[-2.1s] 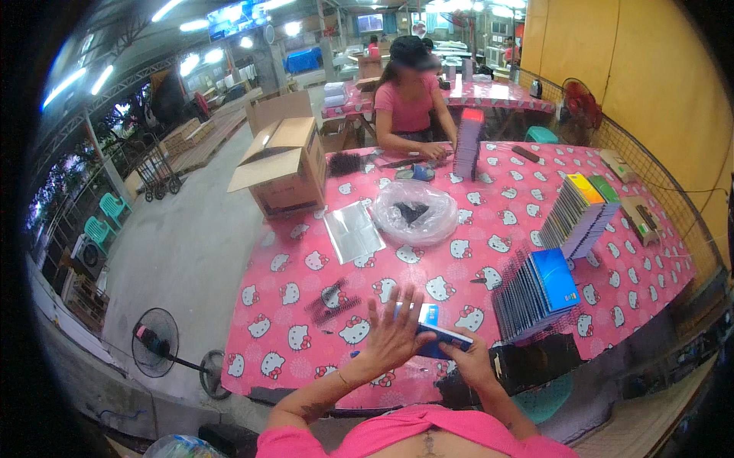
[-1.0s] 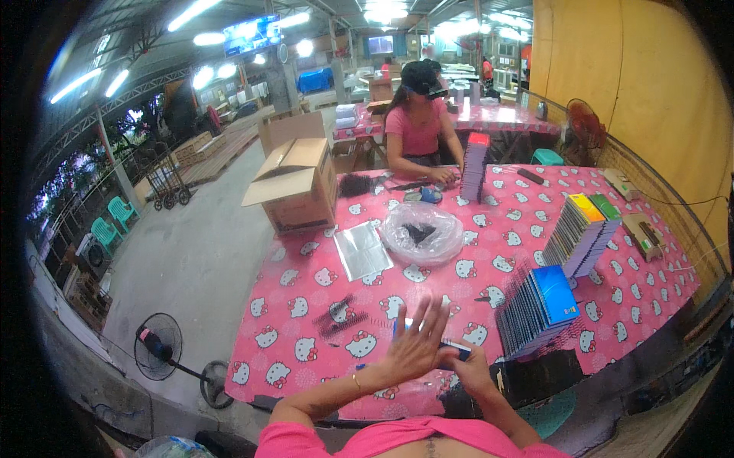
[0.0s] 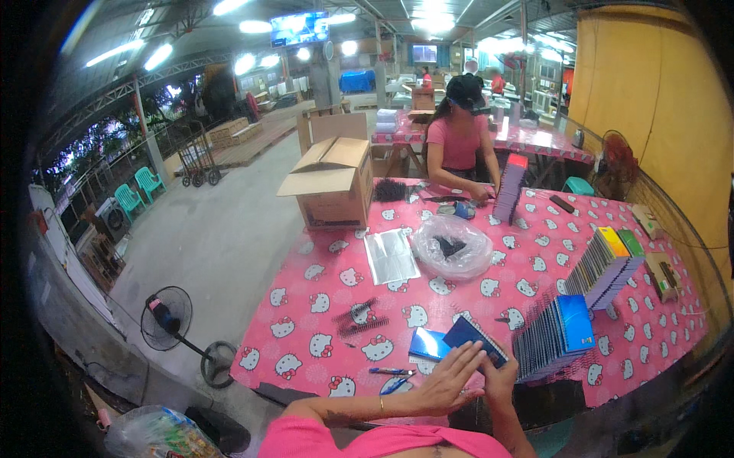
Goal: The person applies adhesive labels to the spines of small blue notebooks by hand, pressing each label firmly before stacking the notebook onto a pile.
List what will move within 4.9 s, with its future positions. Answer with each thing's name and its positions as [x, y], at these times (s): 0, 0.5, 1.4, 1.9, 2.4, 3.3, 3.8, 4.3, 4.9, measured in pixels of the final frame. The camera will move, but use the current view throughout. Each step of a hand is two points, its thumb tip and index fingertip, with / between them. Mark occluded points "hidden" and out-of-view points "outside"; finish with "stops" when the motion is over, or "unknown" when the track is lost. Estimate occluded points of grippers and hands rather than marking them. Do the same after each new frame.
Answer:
small blue spiral notebook: [475, 341] [451, 374] [439, 379] [441, 377] [443, 378] [575, 321] stops
small blue spiral notebook: [431, 345] [431, 345] [431, 345] [431, 345] [431, 345] [431, 345] [438, 342] [442, 380] [448, 373]
blue-handled pliers: [396, 377] [396, 377] [421, 374] [429, 372] [434, 357] [400, 366] stops
left hand: [482, 388]/[482, 348] [446, 376]/[450, 366] [411, 382]/[416, 389] [412, 379]/[424, 384] [413, 385]/[418, 373] [420, 360]/[423, 347] [430, 370]/[440, 358] [379, 326]/[376, 316] [421, 362]/[424, 356]
right hand: [474, 359]/[483, 341] [458, 378]/[458, 369] [446, 377]/[447, 368] [448, 375]/[449, 368] [455, 381]/[455, 370] [587, 313]/[594, 304] [487, 365]/[493, 346] [448, 387]/[454, 377] [450, 385]/[450, 372]

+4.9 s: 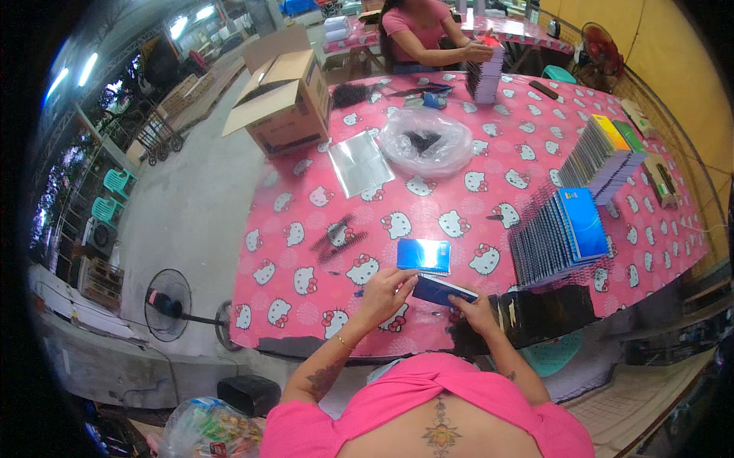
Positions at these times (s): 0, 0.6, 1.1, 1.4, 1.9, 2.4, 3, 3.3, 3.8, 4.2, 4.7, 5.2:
small blue spiral notebook: [443, 292] [445, 295] [448, 292] [453, 284] [455, 286] [454, 287] [453, 275] [452, 270] [457, 266] [470, 253] [443, 290] [434, 295]
left hand: [413, 280]/[415, 271] [415, 283]/[415, 274] [424, 287]/[422, 273] [436, 290]/[427, 255] [446, 293]/[435, 249] [438, 277]/[437, 261] [454, 317]/[451, 269] [460, 313]/[459, 264] [475, 307]/[475, 254] [472, 307]/[466, 262] [438, 293]/[442, 279] [430, 293]/[431, 279]
right hand: [450, 299]/[448, 285] [452, 302]/[450, 290] [455, 297]/[452, 286] [457, 290]/[456, 277] [456, 288]/[456, 275] [455, 292]/[453, 276] [454, 285]/[452, 270] [458, 284]/[454, 271] [459, 279]/[456, 262] [459, 283]/[473, 248] [451, 295]/[447, 286] [439, 296]/[439, 286]

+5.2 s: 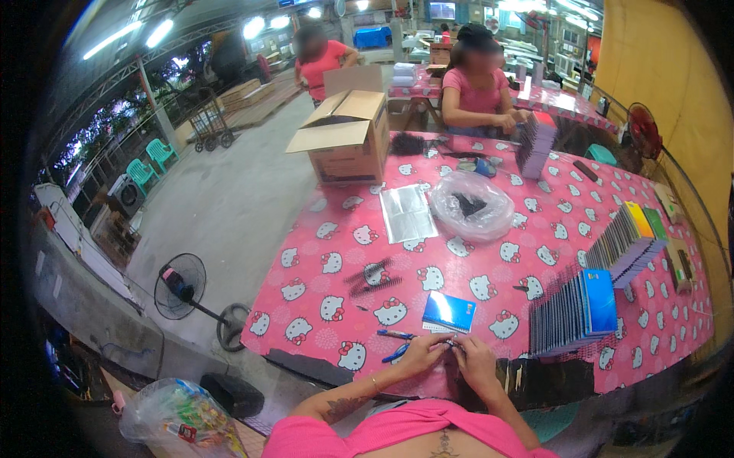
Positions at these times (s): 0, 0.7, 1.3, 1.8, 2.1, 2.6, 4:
blue-handled pliers: [398, 342] [406, 344] [423, 337] [426, 344] [430, 345] [431, 348] [414, 350]
left hand: [447, 346]/[452, 334] [410, 351]/[403, 331] [424, 340]/[426, 334] [430, 348]/[428, 338] [435, 350]/[433, 341] [426, 348]/[432, 345] [417, 355]/[421, 340]

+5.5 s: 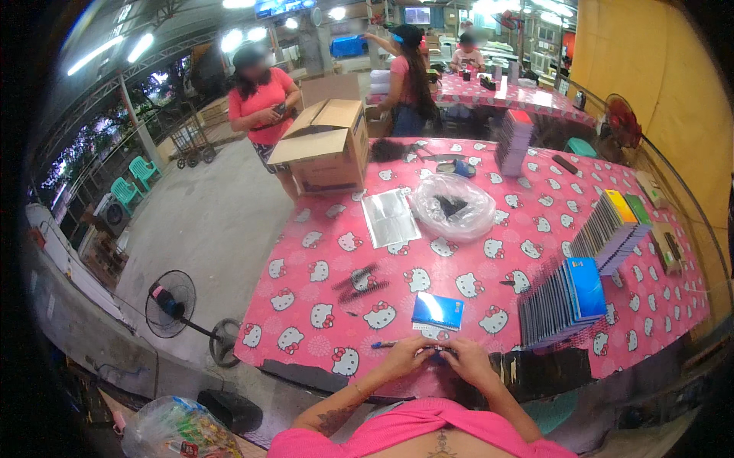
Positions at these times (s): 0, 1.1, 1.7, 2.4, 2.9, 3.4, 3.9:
small blue spiral notebook: [439, 353] [587, 286] stops
small blue spiral notebook: [438, 310] [438, 310] [438, 310] [438, 310] [441, 315] [443, 320] [442, 333]
left hand: [433, 352]/[436, 341] [574, 284]/[569, 262] [442, 328]/[446, 314] [440, 331]/[445, 319] [440, 335]/[447, 323] [445, 336]/[451, 318] [448, 350]/[448, 333]
right hand: [445, 354]/[445, 344] [594, 322]/[601, 302] [531, 379]/[531, 371] [459, 368]/[456, 356] [452, 368]/[451, 361] [453, 365]/[452, 359] [465, 351]/[470, 336]

